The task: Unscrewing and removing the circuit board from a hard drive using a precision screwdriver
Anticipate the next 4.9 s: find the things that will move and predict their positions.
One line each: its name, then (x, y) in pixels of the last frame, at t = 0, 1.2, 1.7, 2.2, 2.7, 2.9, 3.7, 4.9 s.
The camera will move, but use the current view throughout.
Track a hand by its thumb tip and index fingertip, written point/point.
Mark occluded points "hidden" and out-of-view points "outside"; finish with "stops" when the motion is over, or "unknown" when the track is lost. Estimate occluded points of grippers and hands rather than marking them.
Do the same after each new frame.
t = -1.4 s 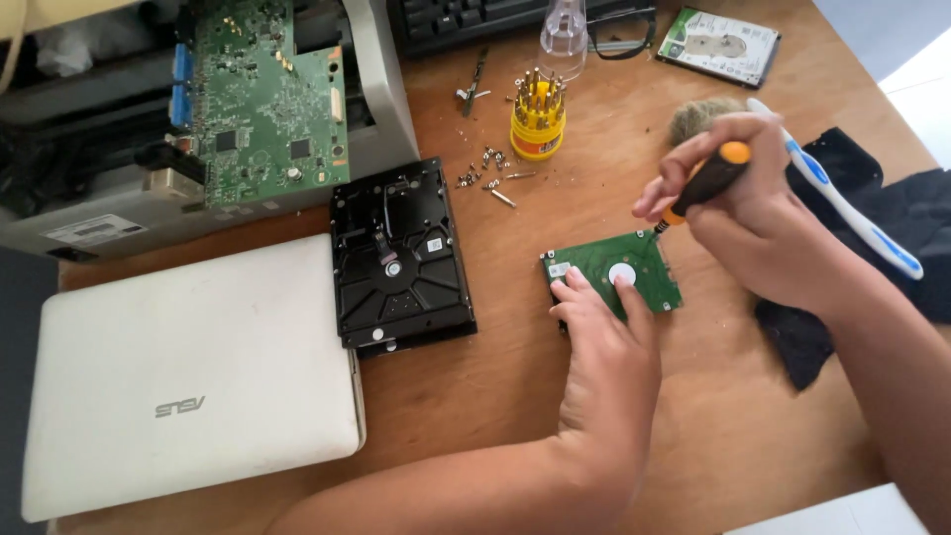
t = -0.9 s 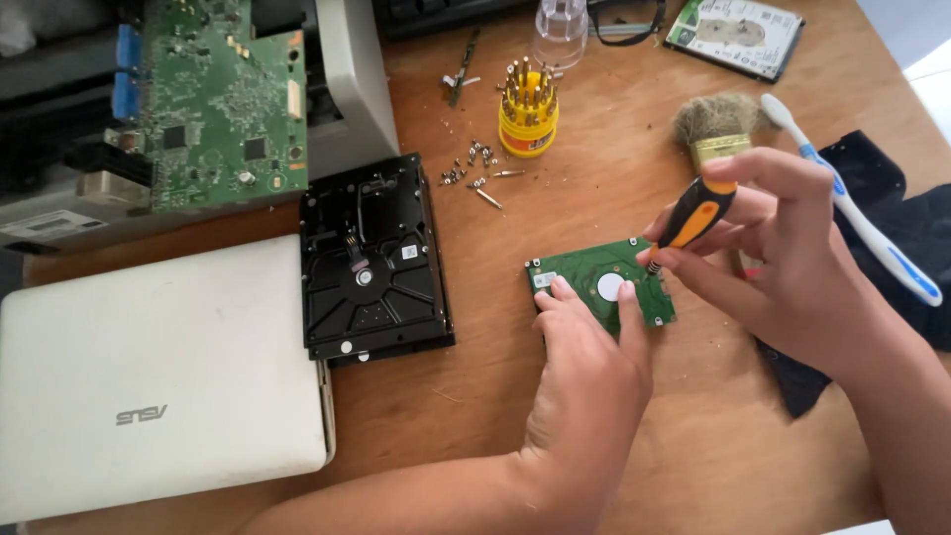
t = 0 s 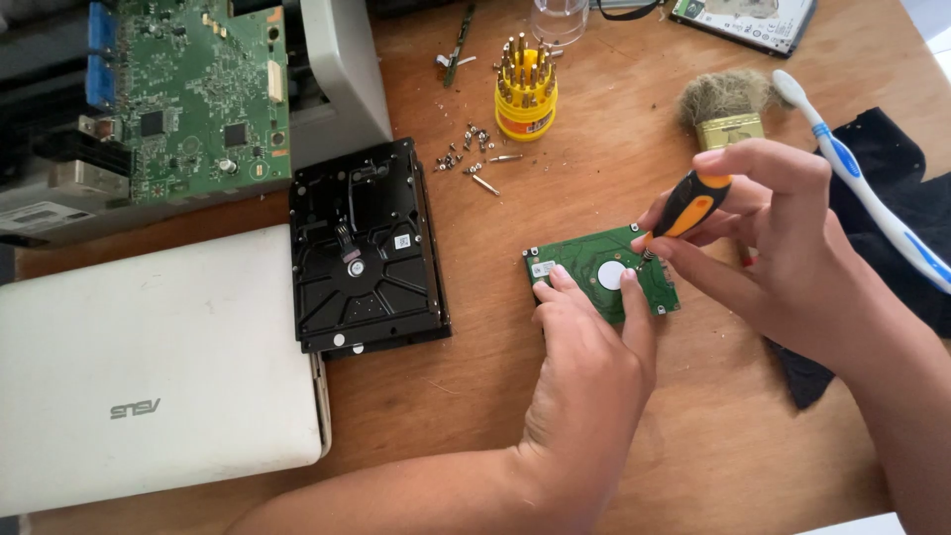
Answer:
black and orange precision screwdriver: (681, 214) (681, 244) (677, 237) (673, 238) (691, 207) (686, 205) (673, 222) (682, 230)
left hand: (608, 339)/(624, 280) (674, 281)/(636, 177) (669, 270)/(609, 176) (600, 244)/(586, 171) (639, 260)/(610, 179) (652, 260)/(618, 179) (663, 263)/(622, 177) (675, 273)/(614, 164)
right hand: (666, 255)/(712, 172) (682, 260)/(679, 208) (672, 255)/(665, 187) (679, 254)/(670, 180) (672, 235)/(731, 120) (665, 234)/(716, 125) (713, 221)/(695, 152) (673, 252)/(690, 175)

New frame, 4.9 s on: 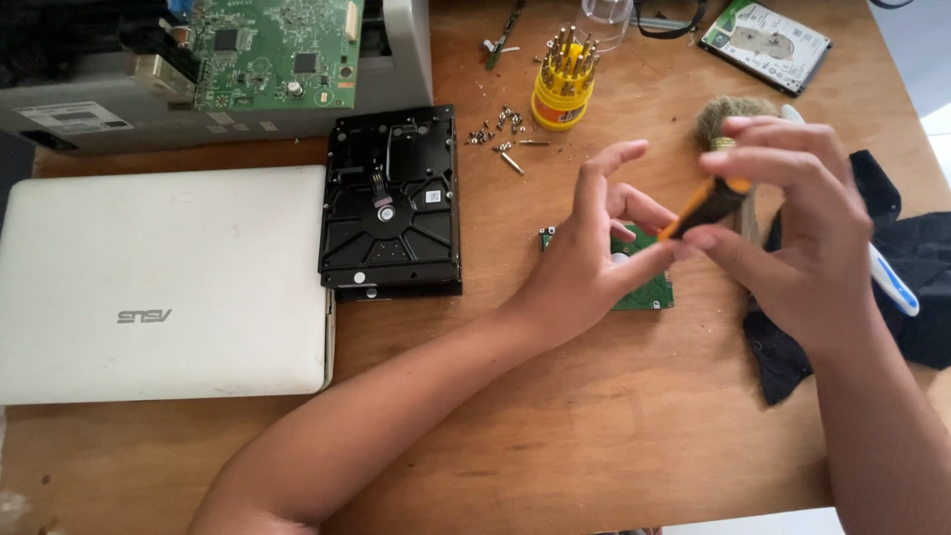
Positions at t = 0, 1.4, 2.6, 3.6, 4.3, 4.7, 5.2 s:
left hand: (687, 249)/(644, 151) (684, 254)/(649, 157) (684, 245)/(642, 150) (691, 258)/(672, 197) (690, 255)/(669, 222) (694, 245)/(665, 191) (678, 242)/(661, 186)
right hand: (688, 229)/(714, 162) (699, 222)/(741, 178) (690, 231)/(697, 157) (686, 231)/(708, 209) (727, 210)/(709, 175) (697, 220)/(731, 179) (704, 212)/(709, 168)

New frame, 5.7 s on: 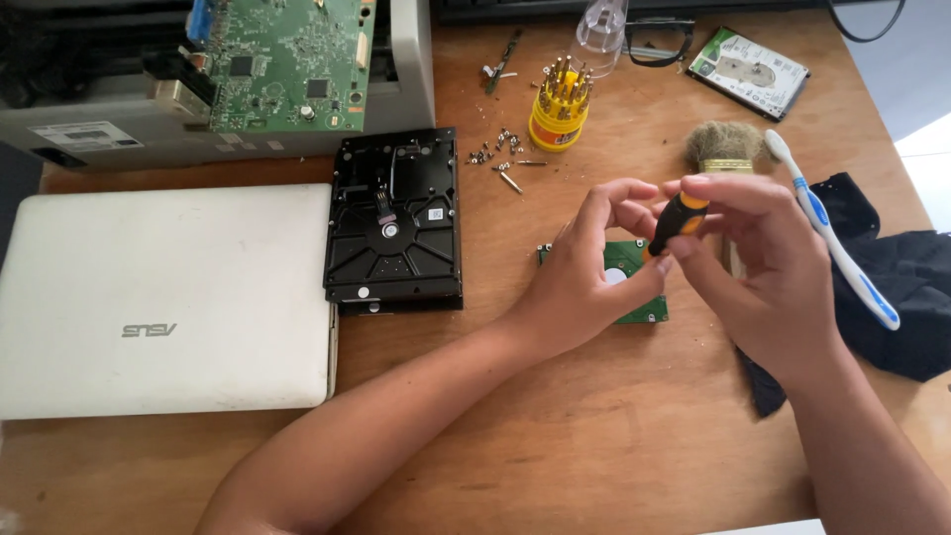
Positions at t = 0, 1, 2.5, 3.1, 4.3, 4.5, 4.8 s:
black and orange precision screwdriver: (672, 227) (677, 236) (670, 231) (694, 231) (675, 237) (680, 239) (702, 232)
left hand: (663, 261)/(651, 198) (673, 267)/(650, 193) (667, 265)/(652, 195) (637, 250)/(636, 187) (603, 210)/(609, 170) (554, 184)/(565, 156) (584, 204)/(586, 173)
right hand: (677, 238)/(694, 190) (712, 234)/(693, 195) (690, 243)/(687, 187) (670, 247)/(737, 192) (660, 259)/(672, 182) (691, 254)/(683, 189) (680, 243)/(723, 189)

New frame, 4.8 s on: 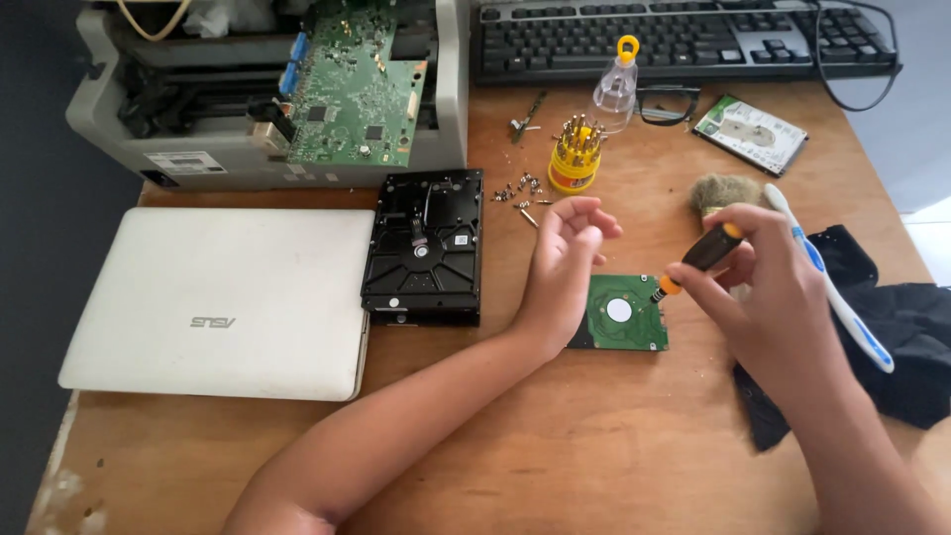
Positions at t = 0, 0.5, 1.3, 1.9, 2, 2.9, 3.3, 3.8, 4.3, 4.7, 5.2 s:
black and orange precision screwdriver: (695, 262) (781, 248) (580, 198) (636, 281) (635, 282) (614, 284) (614, 276) (627, 267) (696, 225) (711, 224) (691, 229)
left hand: (593, 235)/(595, 208) (657, 408)/(662, 370) (644, 421)/(655, 376) (636, 421)/(654, 382) (636, 422)/(652, 376) (631, 420)/(652, 376) (635, 422)/(652, 375) (630, 420)/(652, 376) (654, 472)/(659, 359) (641, 472)/(633, 324) (644, 476)/(639, 325)
right hand: (675, 270)/(713, 225) (767, 242)/(797, 180) (562, 210)/(566, 206) (617, 302)/(626, 303) (619, 301)/(629, 302) (626, 290)/(639, 298) (620, 272)/(636, 280) (626, 281)/(649, 282) (688, 243)/(701, 177) (685, 253)/(748, 188) (667, 240)/(721, 195)

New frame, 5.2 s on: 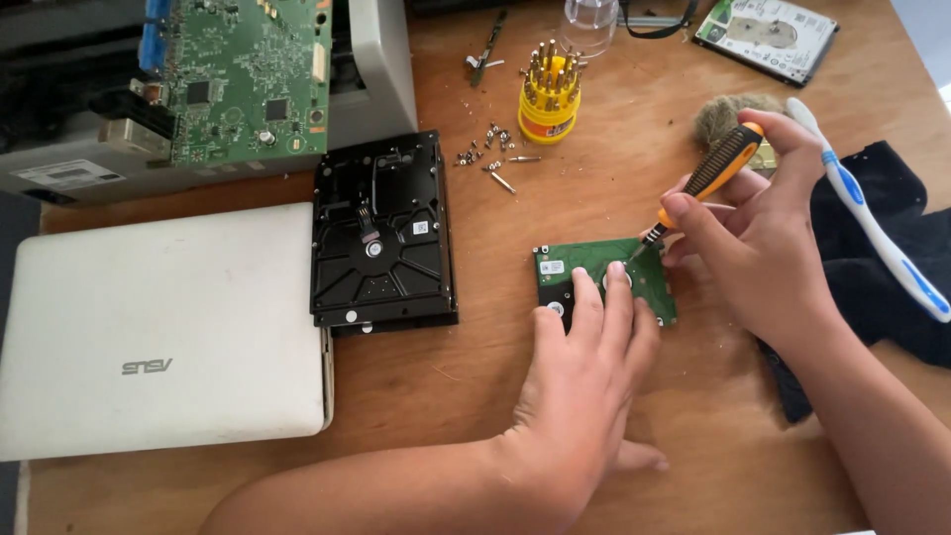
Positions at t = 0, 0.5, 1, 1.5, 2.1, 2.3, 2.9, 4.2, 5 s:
black and orange precision screwdriver: (700, 183) (697, 187) (692, 199) (688, 196) (681, 203) (675, 208) (683, 201) (672, 208) (652, 232)
left hand: (661, 466)/(642, 302) (661, 469)/(642, 304) (643, 459)/(636, 298) (619, 447)/(611, 273) (614, 441)/(612, 256) (610, 424)/(612, 259) (597, 408)/(605, 273) (597, 408)/(607, 271) (595, 393)/(614, 257)
right hand: (671, 201)/(738, 134) (667, 202)/(736, 134) (657, 229)/(734, 140) (654, 234)/(728, 141) (651, 239)/(718, 150) (645, 247)/(710, 157) (649, 237)/(724, 144) (643, 245)/(708, 151) (657, 241)/(674, 197)

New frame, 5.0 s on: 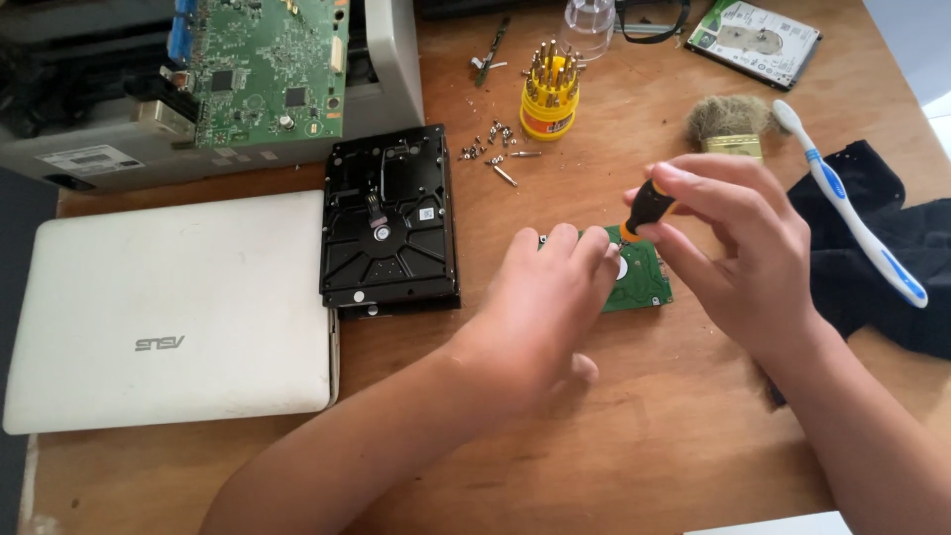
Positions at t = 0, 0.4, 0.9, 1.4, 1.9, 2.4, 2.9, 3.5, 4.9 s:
black and orange precision screwdriver: (645, 211) (656, 206) (654, 204) (662, 212) (654, 207) (638, 213) (650, 199) (663, 203) (508, 142)
left hand: (592, 377)/(611, 245) (649, 248)/(635, 210) (646, 236)/(626, 164) (646, 240)/(612, 135) (649, 236)/(612, 140) (643, 241)/(612, 149) (591, 236)/(583, 140) (608, 241)/(591, 147) (666, 448)/(655, 413)
right hand: (650, 221)/(665, 176) (633, 219)/(682, 168) (646, 213)/(673, 160) (644, 228)/(670, 155) (645, 223)/(675, 148) (636, 232)/(648, 169) (631, 233)/(672, 154) (626, 228)/(685, 167) (493, 163)/(526, 158)

